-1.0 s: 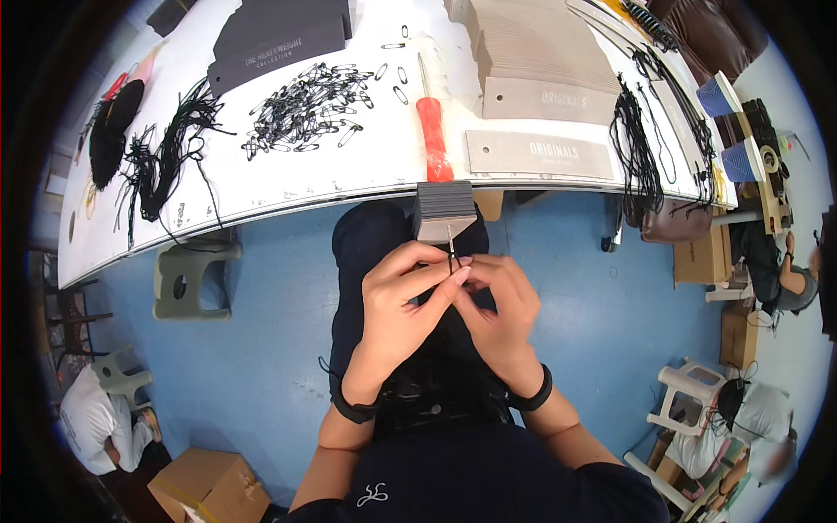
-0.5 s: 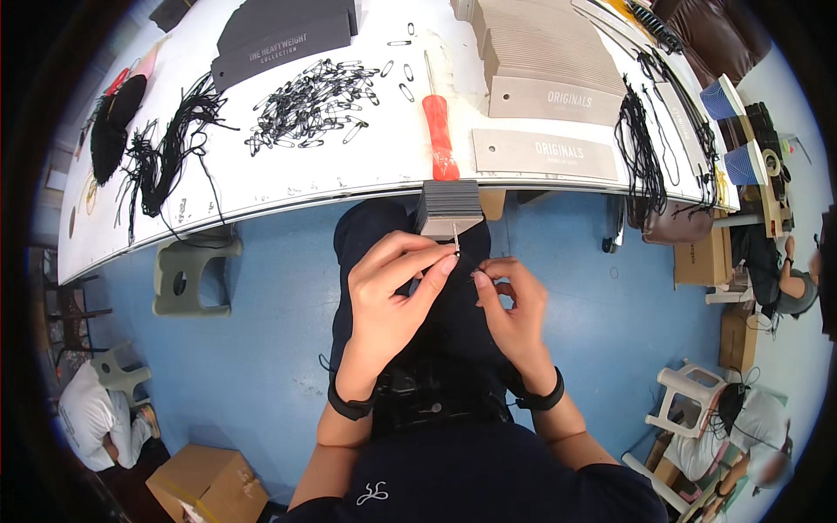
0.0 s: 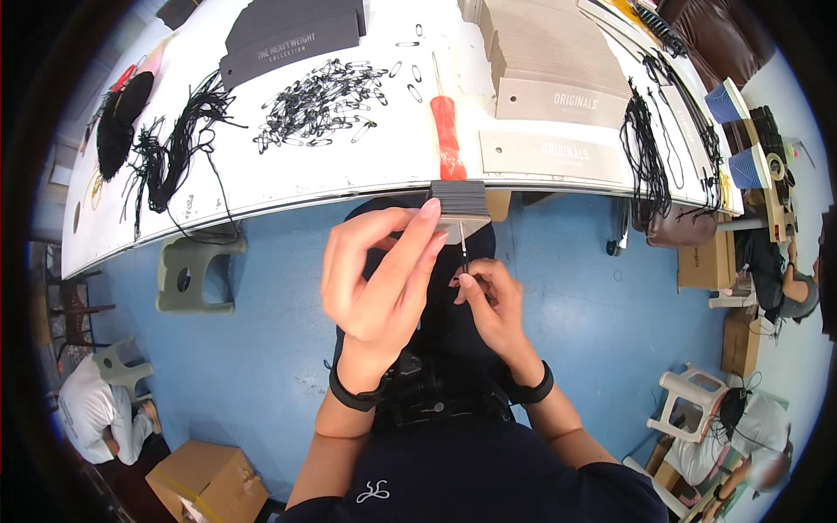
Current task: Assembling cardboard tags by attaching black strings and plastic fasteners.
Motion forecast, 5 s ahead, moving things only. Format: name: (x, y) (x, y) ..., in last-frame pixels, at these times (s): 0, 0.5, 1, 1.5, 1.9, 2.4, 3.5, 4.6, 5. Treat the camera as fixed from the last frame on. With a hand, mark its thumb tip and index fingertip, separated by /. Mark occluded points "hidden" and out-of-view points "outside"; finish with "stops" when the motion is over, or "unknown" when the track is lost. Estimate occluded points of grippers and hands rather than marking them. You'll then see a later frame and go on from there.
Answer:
beige and dark cardboard tag set: (454, 225) (468, 237) (468, 246) (472, 260) (469, 260) (472, 284) (450, 313) (448, 321) (465, 336)
black string with safety pin: (464, 268) (465, 263) (465, 266) (464, 280) (465, 295) (462, 303) (462, 284) (515, 289) (515, 316)
left hand: (428, 232)/(427, 206) (427, 259)/(442, 250) (434, 267)/(438, 255) (435, 268)/(433, 266) (432, 259)/(428, 255) (419, 284)/(425, 273) (463, 323)/(452, 323) (470, 338)/(458, 290) (483, 351)/(481, 266)
right hand: (463, 278)/(463, 277) (461, 275)/(462, 273) (461, 275)/(461, 273) (460, 287)/(462, 284) (460, 306)/(465, 305) (459, 314)/(466, 310) (473, 267)/(477, 252) (552, 258)/(548, 258) (530, 313)/(535, 294)

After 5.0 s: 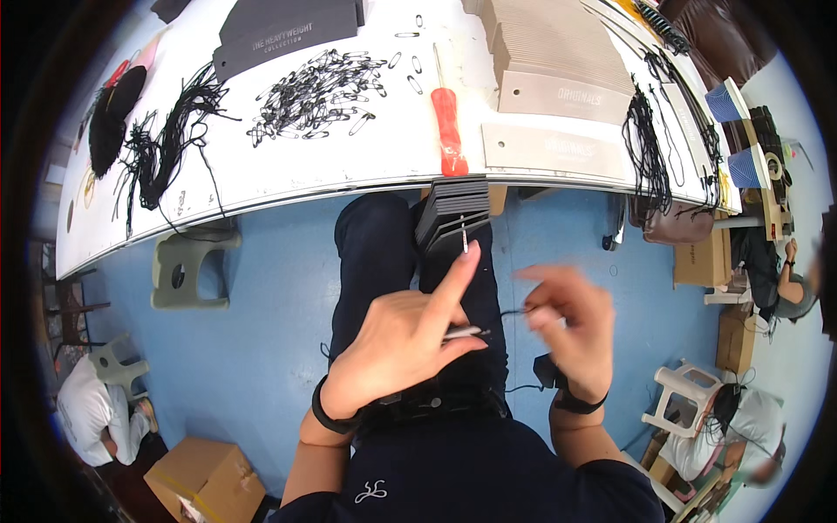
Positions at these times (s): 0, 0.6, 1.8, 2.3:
beige and dark cardboard tag set: (462, 333) (742, 178) (693, 127) (693, 127)
left hand: (480, 348)/(478, 263) (405, 348)/(368, 281) (420, 308)/(423, 287) (434, 268)/(441, 253)
right hand: (527, 310)/(533, 291) (740, 233)/(737, 229) (649, 324)/(660, 315) (461, 264)/(471, 251)

